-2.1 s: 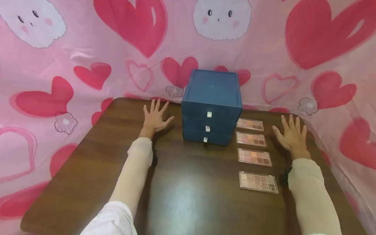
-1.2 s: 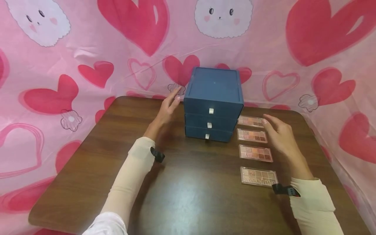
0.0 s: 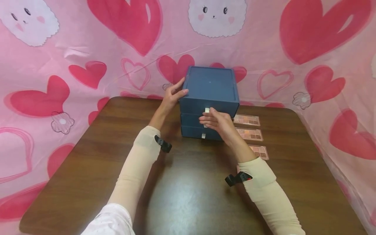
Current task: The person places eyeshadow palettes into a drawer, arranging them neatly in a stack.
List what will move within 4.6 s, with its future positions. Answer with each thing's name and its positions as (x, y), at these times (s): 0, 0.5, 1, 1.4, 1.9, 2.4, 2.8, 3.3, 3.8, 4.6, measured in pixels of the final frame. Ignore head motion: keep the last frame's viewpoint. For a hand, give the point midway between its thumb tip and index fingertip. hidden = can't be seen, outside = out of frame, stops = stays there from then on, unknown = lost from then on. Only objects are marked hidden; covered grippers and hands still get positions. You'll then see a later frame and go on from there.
blue plastic drawer with white tab: (209, 108) (208, 108) (208, 111) (208, 113) (209, 115) (208, 119) (208, 124) (207, 129) stops
right hand: (206, 111) (204, 112) (204, 117) (203, 121) (203, 126) (203, 136) (202, 146) (199, 155) (205, 156) unknown

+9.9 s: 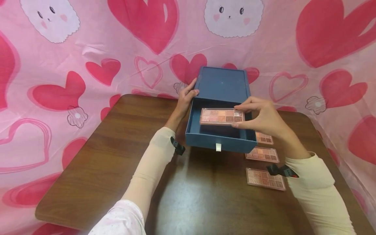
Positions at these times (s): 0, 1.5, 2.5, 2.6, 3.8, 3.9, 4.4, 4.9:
pink eyeshadow palette: (222, 117) (210, 129) stops
right hand: (235, 118) (235, 118) (276, 120) (275, 124) (266, 139) (266, 139) (267, 139) (273, 137)

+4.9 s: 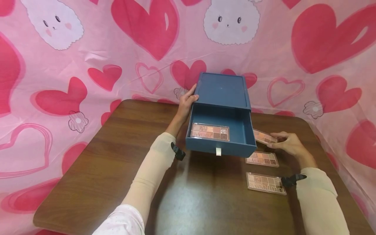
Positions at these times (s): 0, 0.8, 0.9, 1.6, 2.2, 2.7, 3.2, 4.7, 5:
peach and brown eyeshadow palette: (264, 138) (269, 132) (269, 131) (278, 123) (247, 123) (222, 126) (212, 130) stops
right hand: (272, 141) (280, 134) (281, 133) (293, 128) (260, 127) (232, 129) (223, 134) (269, 136) (272, 148)

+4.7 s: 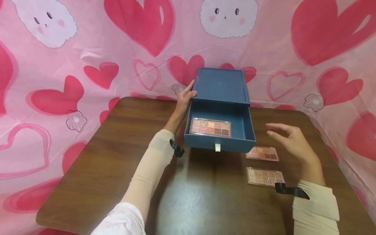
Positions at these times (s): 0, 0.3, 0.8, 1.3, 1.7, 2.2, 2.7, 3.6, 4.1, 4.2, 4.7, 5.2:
rose and orange eyeshadow palette: (261, 153) (261, 153) (261, 153) (262, 154) (262, 153) (261, 154) (265, 152) (273, 143) (282, 133) (283, 130) (262, 123) (232, 120)
right hand: (268, 131) (272, 143) (270, 153) (270, 156) (270, 156) (270, 157) (275, 154) (284, 145) (297, 137) (299, 134) (275, 125) (243, 122)

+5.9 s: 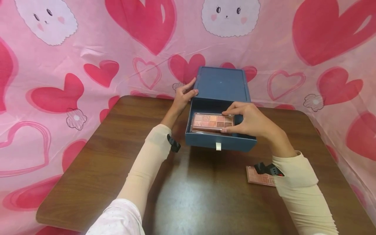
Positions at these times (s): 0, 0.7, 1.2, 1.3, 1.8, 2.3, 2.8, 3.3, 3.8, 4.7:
beige eyeshadow palette with lettering: (264, 177) (264, 177) (264, 177) (264, 177) (264, 177) (266, 177) (265, 176) (268, 167) (282, 146) (257, 122)
right hand: (223, 124) (246, 120) (268, 152) (271, 159) (273, 177) (273, 180) (273, 180) (277, 171) (293, 150) (266, 124)

